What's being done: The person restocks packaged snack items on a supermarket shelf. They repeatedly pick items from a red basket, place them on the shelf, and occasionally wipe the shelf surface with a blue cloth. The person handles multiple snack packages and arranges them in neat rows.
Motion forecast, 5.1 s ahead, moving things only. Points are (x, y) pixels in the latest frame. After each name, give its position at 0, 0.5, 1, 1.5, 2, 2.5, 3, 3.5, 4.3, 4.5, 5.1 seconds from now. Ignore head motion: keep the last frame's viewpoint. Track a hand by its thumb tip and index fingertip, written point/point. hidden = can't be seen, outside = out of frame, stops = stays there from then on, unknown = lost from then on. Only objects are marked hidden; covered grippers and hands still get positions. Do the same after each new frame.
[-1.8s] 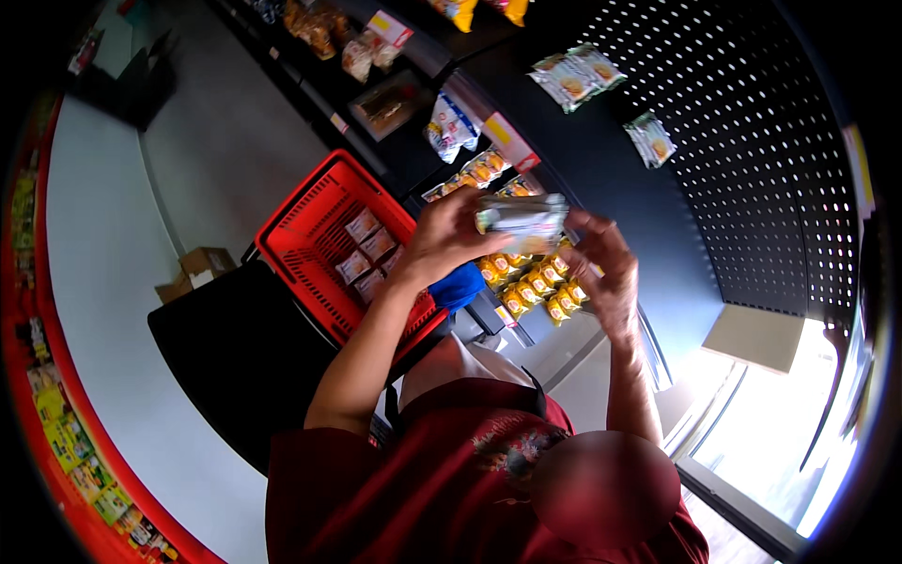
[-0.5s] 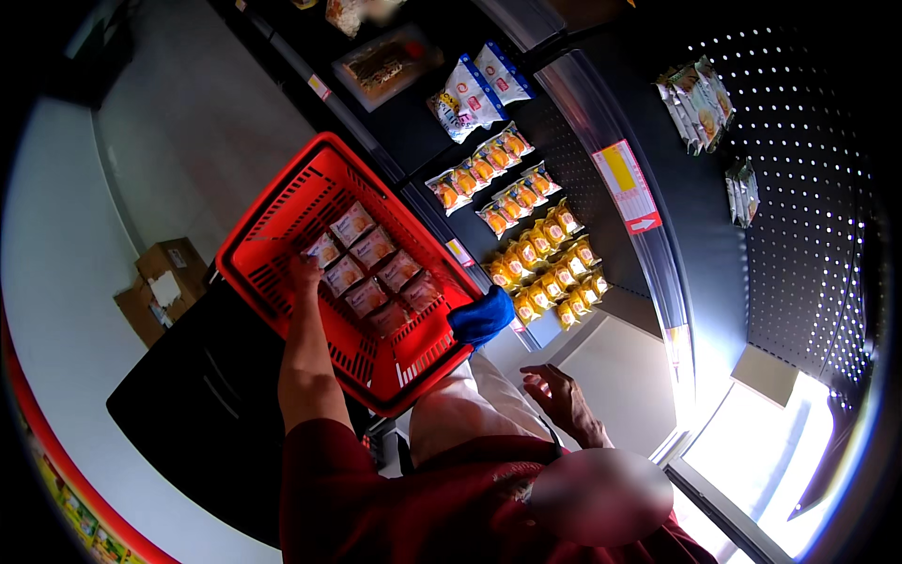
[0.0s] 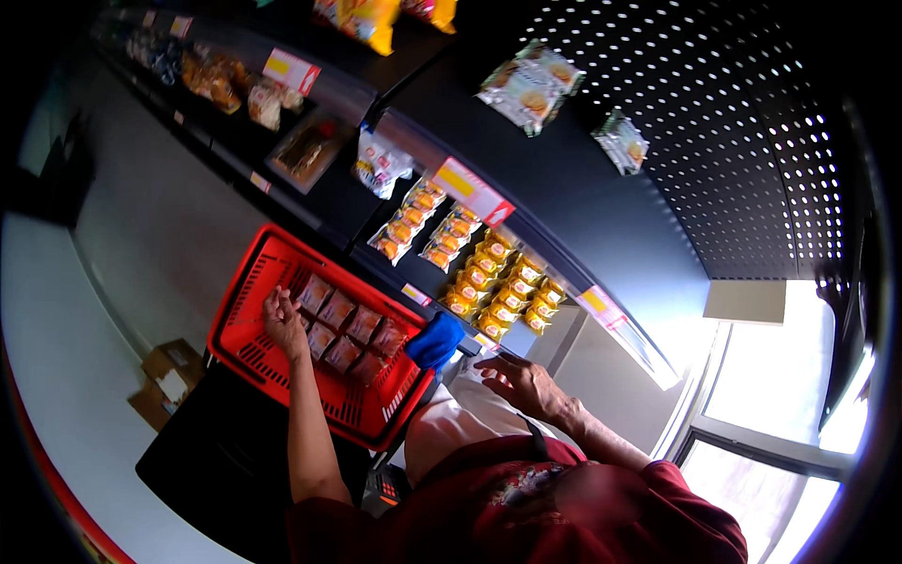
stack of pale green snack packets: (519, 97) (519, 97) (501, 106) (514, 141) (459, 262) (284, 325) (291, 283) stops
left hand: (280, 294)/(278, 289) (463, 77)/(450, 66) (486, 110)/(478, 96) (497, 166)/(498, 117) (457, 302)/(428, 250) (288, 331)/(280, 334) (297, 291)/(279, 287) (300, 291)/(284, 282) (285, 287)/(279, 283) (300, 255)/(292, 243) (601, 119)/(584, 105)
right hand: (490, 382)/(481, 366) (573, 146)/(569, 131) (521, 118)/(515, 121) (529, 167)/(535, 139) (499, 288)/(498, 239) (469, 404)/(456, 387) (474, 396)/(466, 383) (470, 400)/(463, 387) (472, 387)/(464, 371) (497, 373)/(491, 355) (630, 158)/(627, 155)

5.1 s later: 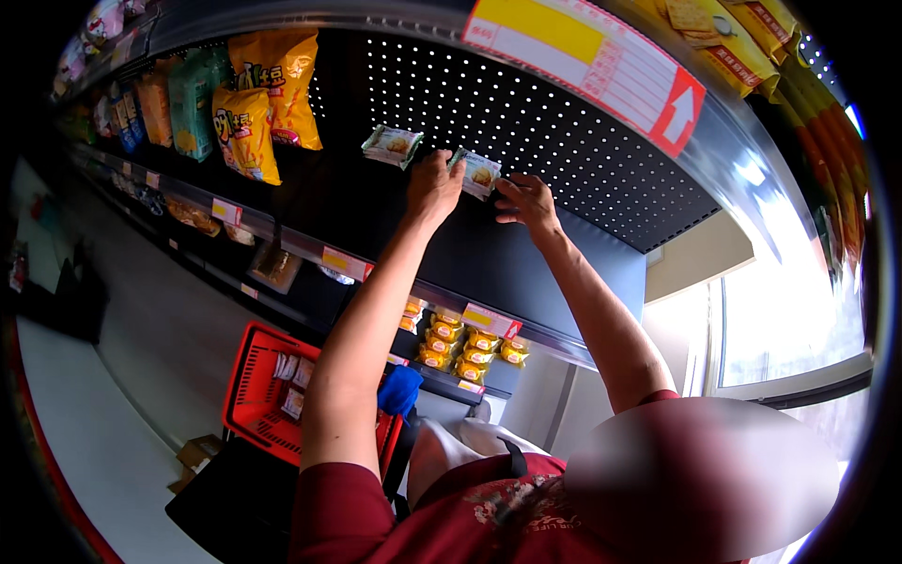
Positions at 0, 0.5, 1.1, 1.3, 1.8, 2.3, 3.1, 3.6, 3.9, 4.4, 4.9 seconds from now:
stack of pale green snack packets: (476, 173) (473, 193) (356, 375) (341, 418) (282, 406) (307, 381) (327, 383) stops
stack of pale green snack packets: (392, 145) (392, 145) (392, 145) (392, 145) (392, 145) (392, 145) (392, 145) (392, 145) (392, 145) (412, 145) (414, 193)
left hand: (462, 161)/(449, 154) (458, 211)/(455, 187) (367, 396)/(345, 363) (356, 438)/(333, 411) (294, 415)/(278, 410) (321, 385)/(307, 388) (339, 383)/(339, 389) (293, 375)/(291, 374) (293, 229)/(292, 214) (400, 139)/(387, 139) (403, 214)/(396, 185)
right hand: (498, 181)/(508, 178) (484, 212)/(488, 197) (389, 380)/(377, 347) (366, 424)/(351, 397) (413, 426)/(396, 410) (427, 430)/(418, 415) (438, 431)/(431, 418) (413, 415)/(403, 400) (419, 307)/(416, 290) (428, 144)/(431, 151) (429, 211)/(434, 189)

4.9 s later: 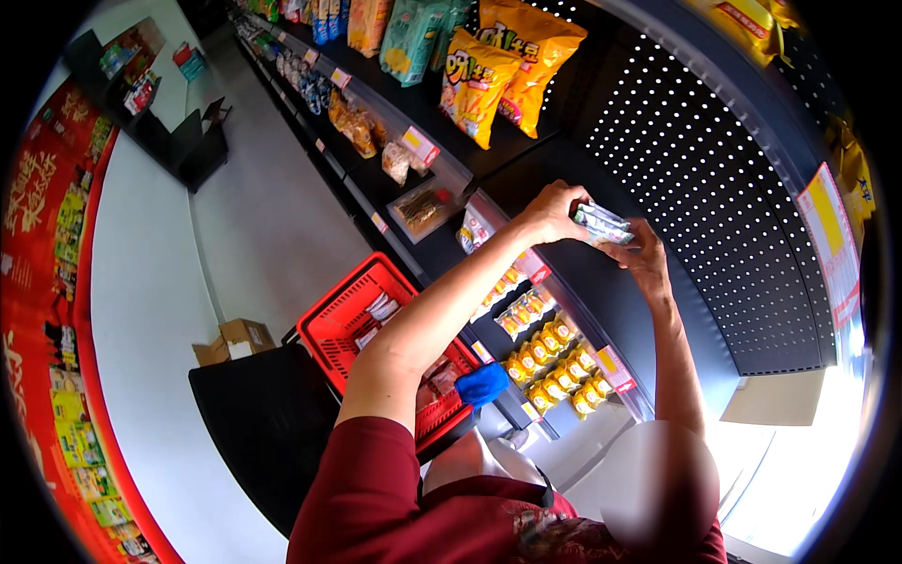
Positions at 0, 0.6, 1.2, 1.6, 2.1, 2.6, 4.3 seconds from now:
stack of pale green snack packets: (602, 223) (429, 291) (439, 384) (449, 378) (446, 375) (442, 370) hidden
left hand: (583, 236)/(586, 207) (427, 316)/(412, 291) (434, 386)/(425, 382) (454, 386)/(438, 370) (461, 376)/(456, 371) (483, 377)/(479, 376) (652, 276)/(658, 252)
right hand: (606, 246)/(617, 228) (573, 319)/(589, 271) (574, 320)/(589, 275) (572, 320)/(592, 275) (574, 321)/(589, 276) (570, 318)/(586, 275) (635, 454)/(650, 440)

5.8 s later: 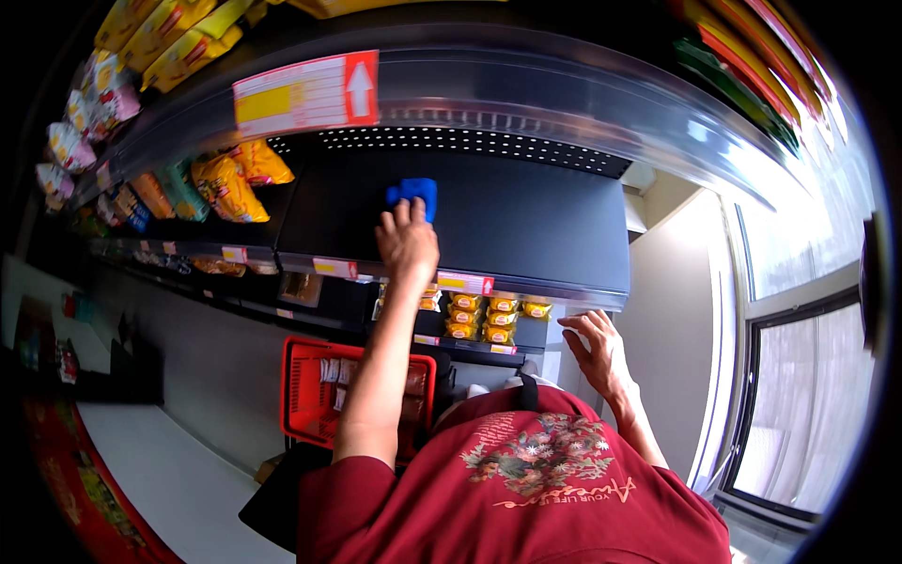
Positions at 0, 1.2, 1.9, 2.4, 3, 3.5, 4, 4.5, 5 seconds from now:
blue cloth: (413, 199) (567, 237) (604, 265) (596, 209) (584, 160) (554, 159) (521, 159) (477, 127) (419, 114)
left hand: (426, 226)/(417, 202) (567, 231)/(568, 232) (595, 315)/(600, 273) (483, 275)/(463, 244) unknown
right hand: (569, 334)/(565, 323) (613, 301)/(607, 294) (622, 267)/(611, 270) (676, 131)/(678, 128) (590, 171)/(588, 161) (600, 65)/(601, 54) (531, 140)/(522, 132) (486, 113)/(475, 106) (429, 64)/(415, 56)

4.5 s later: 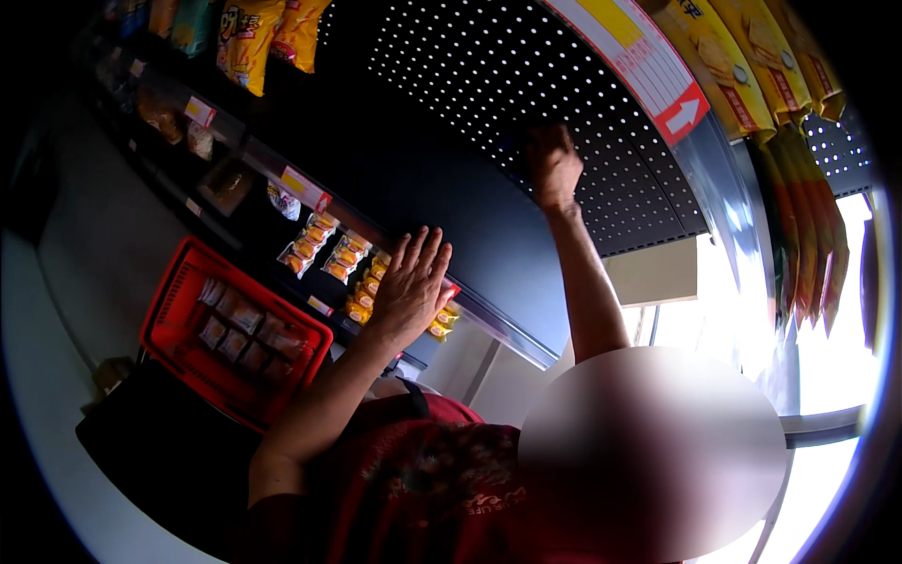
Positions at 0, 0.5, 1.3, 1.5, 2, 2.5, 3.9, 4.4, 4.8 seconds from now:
blue cloth: (513, 145) (473, 95) (404, 26) (372, 60) (412, 96) (571, 236) (436, 282) (282, 177) (225, 168)
left hand: (452, 289)/(447, 243) (453, 290)/(448, 244) (458, 290)/(450, 244) (459, 291)/(452, 246) (458, 291)/(450, 247) (449, 289)/(447, 242) (326, 314)/(331, 296) (278, 348)/(278, 334) (265, 358)/(264, 347)
right hand: (534, 141)/(530, 129) (533, 71)/(529, 55) (431, 21)/(429, 15) (399, 53)/(389, 42) (434, 128)/(421, 108) (573, 258)/(569, 239) (428, 289)/(450, 260) (297, 194)/(313, 164) (248, 168)/(257, 139)

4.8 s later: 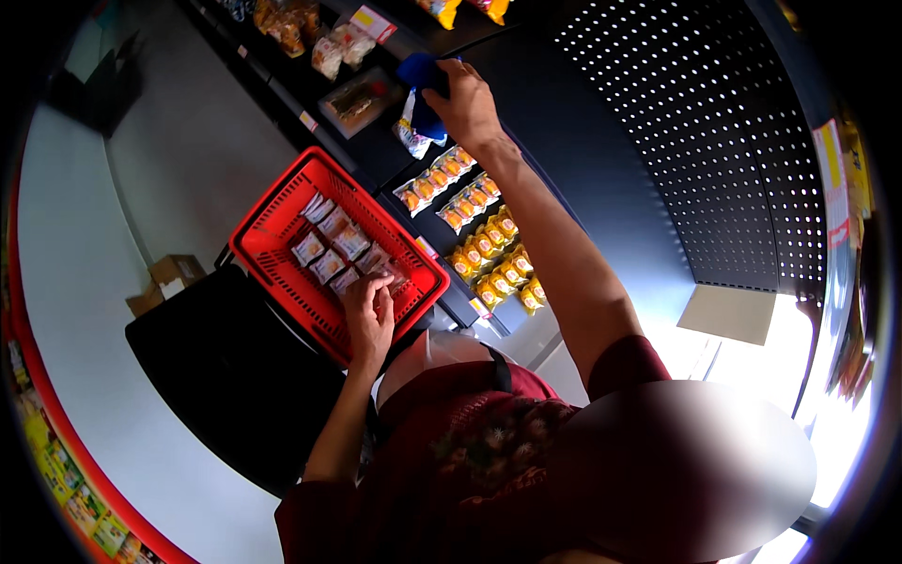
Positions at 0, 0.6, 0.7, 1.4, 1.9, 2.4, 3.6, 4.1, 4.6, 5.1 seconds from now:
stack of pale green snack packets: (392, 275) (392, 275) (392, 275) (392, 275) (392, 275) (389, 275) (374, 248) (542, 146) (583, 69) (564, 61)
blue cloth: (424, 87) (438, 311) (439, 306) (430, 286) stops
left hand: (385, 290)/(388, 278) (423, 301)/(425, 300) (429, 299)/(430, 301) (412, 292)/(409, 290) (382, 292)/(378, 292) (390, 278)/(385, 280) (377, 268)/(377, 259) (495, 180)/(487, 151) (550, 58)/(542, 54) (528, 50)/(529, 37)
right hand: (427, 95)/(441, 70) (446, 298)/(433, 277) (454, 293)/(442, 271) (448, 290)/(445, 266) (455, 292)/(454, 266) (481, 300)/(481, 275) (421, 286)/(429, 250) (513, 191)/(519, 163) (583, 80)/(579, 77) (560, 66)/(559, 68)

